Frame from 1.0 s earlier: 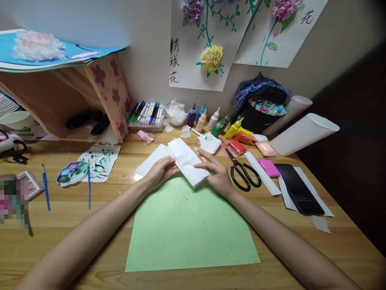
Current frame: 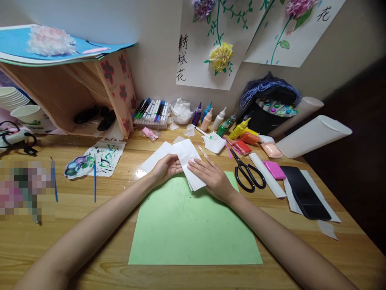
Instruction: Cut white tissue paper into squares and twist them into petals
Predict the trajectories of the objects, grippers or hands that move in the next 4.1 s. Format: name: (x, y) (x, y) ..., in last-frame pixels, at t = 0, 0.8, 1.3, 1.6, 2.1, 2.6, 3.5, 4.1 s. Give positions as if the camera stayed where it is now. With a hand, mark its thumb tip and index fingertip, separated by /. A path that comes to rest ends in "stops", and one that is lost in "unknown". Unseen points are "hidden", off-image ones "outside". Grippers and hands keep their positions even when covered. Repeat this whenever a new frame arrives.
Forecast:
folded white tissue paper: (189, 164) (189, 163) (199, 175) (210, 165) (220, 171) (208, 157) (188, 133) (189, 136)
black-handled scissors: (244, 169) (244, 169) (244, 169) (244, 169) (244, 169) (241, 161) (222, 171) (220, 171)
left hand: (179, 156)/(190, 155) (184, 158)/(190, 158) (194, 162)/(193, 171) (206, 155)/(204, 159) (218, 158)/(214, 165) unknown
right hand: (201, 175)/(187, 166) (198, 179)/(186, 167) (200, 166)/(196, 164) (211, 157)/(208, 156) (236, 151)/(229, 154) (242, 167)/(245, 167) (241, 151)/(225, 179) (239, 154)/(224, 180)

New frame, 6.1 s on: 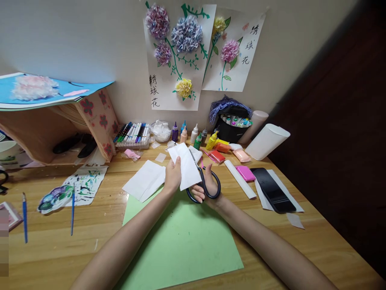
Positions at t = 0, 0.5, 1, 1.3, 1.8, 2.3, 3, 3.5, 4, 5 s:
folded white tissue paper: (185, 166) (188, 167) (193, 171) (171, 154) (164, 151) (167, 152) (168, 149) (170, 149) (174, 152) (179, 155)
black-handled scissors: (201, 177) (203, 177) (203, 173) (203, 171) (184, 199) (185, 197) (185, 197) (185, 196) (185, 191) (188, 188)
left hand: (181, 155)/(184, 158) (186, 157)/(188, 163) (191, 159)/(193, 164) (165, 143)/(169, 148) (154, 141)/(159, 146) (158, 143)/(162, 145) (166, 144)/(166, 144) (168, 145)/(168, 144) (172, 148)/(172, 150) (176, 151)/(178, 156)

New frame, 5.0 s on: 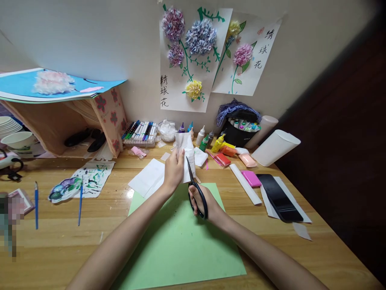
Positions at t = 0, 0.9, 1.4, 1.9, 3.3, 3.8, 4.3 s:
folded white tissue paper: (186, 155) (184, 161) (184, 165) (187, 167) (190, 174) stops
left hand: (184, 151)/(185, 156) (181, 149)/(182, 154) (180, 152)/(182, 159) (183, 153)/(182, 163) (186, 155)/(184, 164) (188, 156)/(186, 165) (190, 156)/(186, 165)

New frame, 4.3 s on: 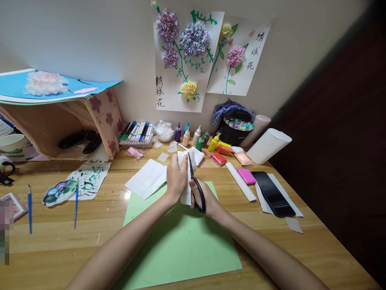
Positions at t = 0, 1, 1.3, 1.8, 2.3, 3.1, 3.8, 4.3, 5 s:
folded white tissue paper: (187, 176) (191, 176) (188, 177) (169, 151) (175, 161) (177, 162) (179, 171) (174, 154) (177, 162)
black-handled scissors: (195, 184) (214, 170) (219, 167) (201, 182) (196, 184) (194, 185) (198, 181) (202, 182) (195, 188)
left hand: (186, 156)/(182, 164) (201, 158)/(193, 167) (200, 163)/(194, 172) (174, 155)/(166, 160) (182, 163)/(171, 166) (180, 161)/(169, 169) (189, 168)/(175, 176) (175, 158)/(164, 164) (181, 163)/(169, 167)
right hand: (188, 181)/(189, 192) (208, 164)/(202, 177) (208, 161)/(206, 171) (206, 175)/(195, 189) (196, 182)/(194, 194) (192, 186)/(193, 194) (192, 170)/(186, 188) (200, 169)/(191, 185) (193, 180)/(189, 198)

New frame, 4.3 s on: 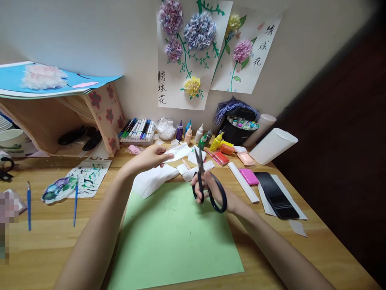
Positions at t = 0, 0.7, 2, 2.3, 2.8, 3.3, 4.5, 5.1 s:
folded white tissue paper: (176, 153) (179, 161) (176, 165) (180, 169) (183, 157) (181, 161) (172, 163) hidden
black-handled scissors: (204, 182) (197, 188) (195, 191) (199, 182) (202, 177) (195, 190) (196, 186) (239, 158)
left hand: (177, 157)/(165, 162) (183, 163)/(170, 166) (185, 164)/(173, 170) (190, 167)/(177, 174) (183, 159)/(174, 163) (186, 160)/(179, 164) (176, 162)/(172, 166) (203, 171)/(199, 168)
right hand: (204, 169)/(193, 185) (196, 180)/(190, 198) (188, 185)/(192, 198) (193, 175)/(189, 188) (201, 170)/(193, 182) (192, 184)/(187, 198) (196, 171)/(190, 189) (252, 140)/(229, 161)

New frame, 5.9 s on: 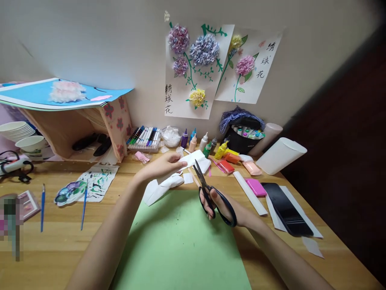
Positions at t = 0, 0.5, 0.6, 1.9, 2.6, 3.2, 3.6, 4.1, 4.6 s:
black-handled scissors: (209, 196) (207, 195) (208, 196) (206, 195) (209, 189) (203, 198) (203, 198) (210, 187) (209, 189)
white tissue strip: (189, 160) (188, 167) (188, 167) (190, 175) (187, 166) (187, 170) (188, 172) (191, 184) (192, 166)
left hand: (189, 164)/(181, 169) (192, 169)/(182, 172) (192, 168)/(181, 171) (197, 176)/(186, 182) (187, 166)/(176, 171) (191, 169)/(180, 174) (193, 172)/(183, 178) (201, 181)/(187, 185) (188, 167)/(179, 170)
right hand: (213, 188)/(204, 204) (208, 190)/(201, 203) (207, 190)/(203, 203) (200, 188)/(198, 201) (212, 180)/(200, 194) (199, 195)/(198, 206) (201, 196)/(198, 208) (201, 181)/(200, 192) (209, 180)/(200, 193)

